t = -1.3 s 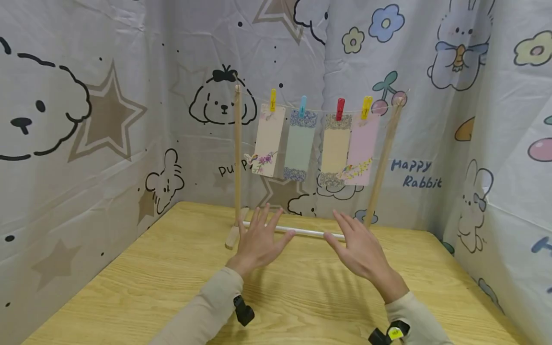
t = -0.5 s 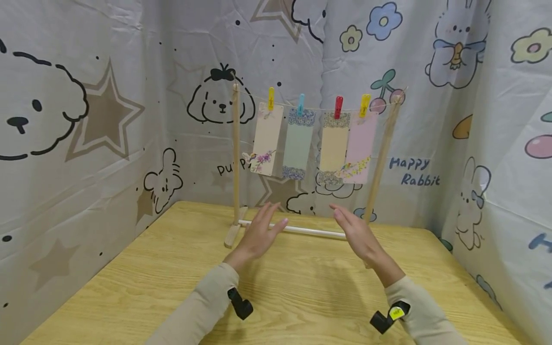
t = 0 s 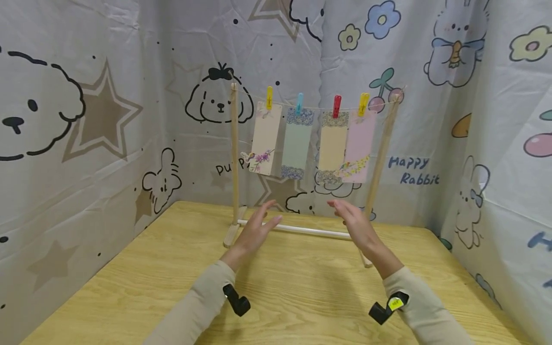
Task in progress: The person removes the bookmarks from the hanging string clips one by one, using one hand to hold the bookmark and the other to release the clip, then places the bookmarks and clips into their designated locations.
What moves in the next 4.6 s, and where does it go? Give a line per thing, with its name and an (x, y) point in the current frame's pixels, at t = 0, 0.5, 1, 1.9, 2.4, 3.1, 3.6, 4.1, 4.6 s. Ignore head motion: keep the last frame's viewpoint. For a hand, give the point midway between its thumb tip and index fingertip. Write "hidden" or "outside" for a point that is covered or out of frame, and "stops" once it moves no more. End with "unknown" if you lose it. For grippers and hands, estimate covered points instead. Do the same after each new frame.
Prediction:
left hand: (278, 206) (265, 200) (258, 192) (251, 182) (251, 175) (251, 170) stops
right hand: (330, 200) (327, 191) (327, 179) (325, 162) (320, 152) (312, 144) (310, 136) (302, 131) (301, 123)

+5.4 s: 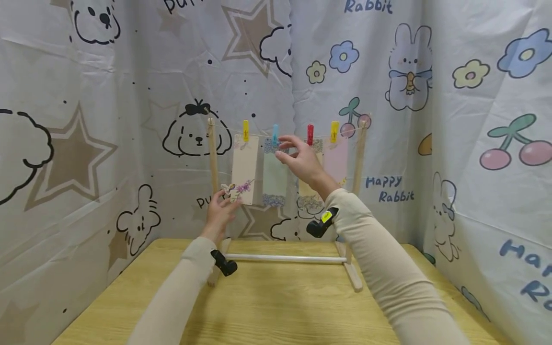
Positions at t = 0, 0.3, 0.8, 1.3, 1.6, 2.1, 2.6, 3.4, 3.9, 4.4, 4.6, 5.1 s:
right hand: (277, 147) (274, 146) (269, 141) (262, 138) (255, 138) (249, 128) (240, 126) stops

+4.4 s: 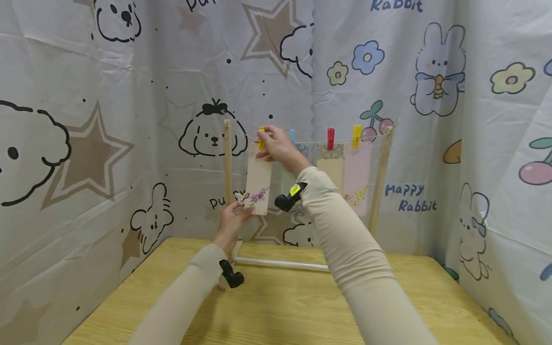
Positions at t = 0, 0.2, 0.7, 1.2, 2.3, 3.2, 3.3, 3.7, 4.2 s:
yellow clothespin clip: (261, 139) (261, 139) (262, 138) (262, 138) (262, 135) (264, 127) stops
right hand: (258, 133) (258, 133) (259, 132) (263, 132) (266, 128) (269, 121) stops

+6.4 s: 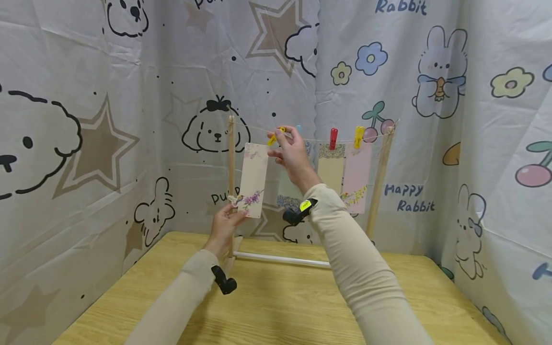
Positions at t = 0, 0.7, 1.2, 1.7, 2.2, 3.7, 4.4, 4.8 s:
cream bookmark with purple flowers and butterfly: (254, 181) (252, 182) (253, 185) (253, 188) (252, 192) (250, 201) (250, 204) (251, 208)
yellow clothespin clip: (273, 139) (275, 145) (277, 147) (277, 152) (281, 155) (279, 165) (281, 171) (281, 176)
left hand: (246, 206) (244, 208) (244, 210) (246, 214) (244, 216) (242, 226) (242, 232) (241, 235)
right hand: (277, 131) (278, 136) (280, 139) (279, 144) (284, 147) (282, 156) (283, 163) (283, 167)

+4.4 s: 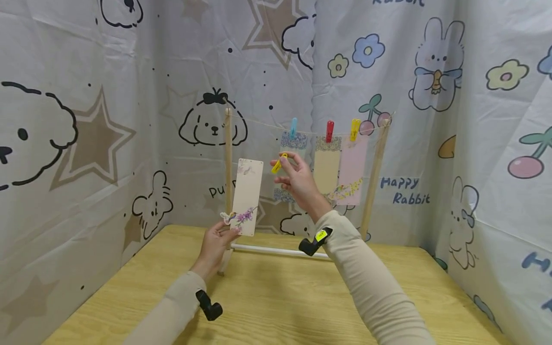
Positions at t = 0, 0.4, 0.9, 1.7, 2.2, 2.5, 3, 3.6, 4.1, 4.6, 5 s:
cream bookmark with purple flowers and butterfly: (247, 197) (248, 201) (249, 205) (249, 209) (248, 213) (251, 219) (250, 224) (247, 224) (247, 227) (247, 231) (245, 235)
yellow clothespin clip: (278, 165) (277, 169) (277, 173) (280, 180) (281, 185) (280, 187) (283, 191) (283, 195) (286, 198) (288, 200) (293, 203)
left hand: (239, 225) (238, 228) (239, 231) (240, 236) (239, 239) (238, 241) (234, 244) (231, 244) (230, 245) (229, 248) (229, 250)
right hand: (280, 157) (279, 160) (279, 164) (282, 172) (283, 176) (281, 179) (285, 182) (286, 186) (287, 189) (290, 192) (295, 195)

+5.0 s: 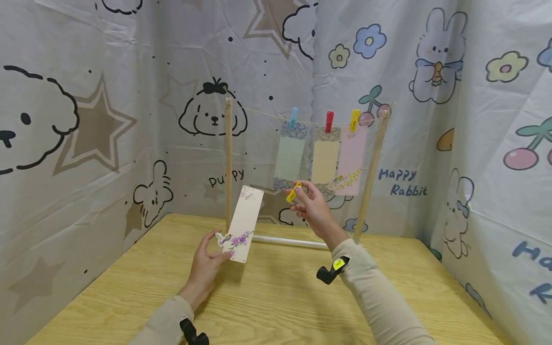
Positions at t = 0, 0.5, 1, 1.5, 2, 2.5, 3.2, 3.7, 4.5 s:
cream bookmark with purple flowers and butterfly: (245, 224) (246, 228) (246, 231) (248, 237) (245, 248) (244, 255) (243, 264) stops
yellow clothespin clip: (292, 194) (297, 197) (298, 203) (301, 210) (306, 217) (314, 227) (315, 238) (318, 240) (325, 246)
left hand: (228, 239) (228, 243) (228, 244) (231, 248) (232, 255) (230, 260) (230, 268) (226, 270) (224, 276)
right hand: (294, 186) (298, 188) (298, 194) (301, 201) (307, 207) (315, 218) (316, 228) (318, 230) (320, 237)

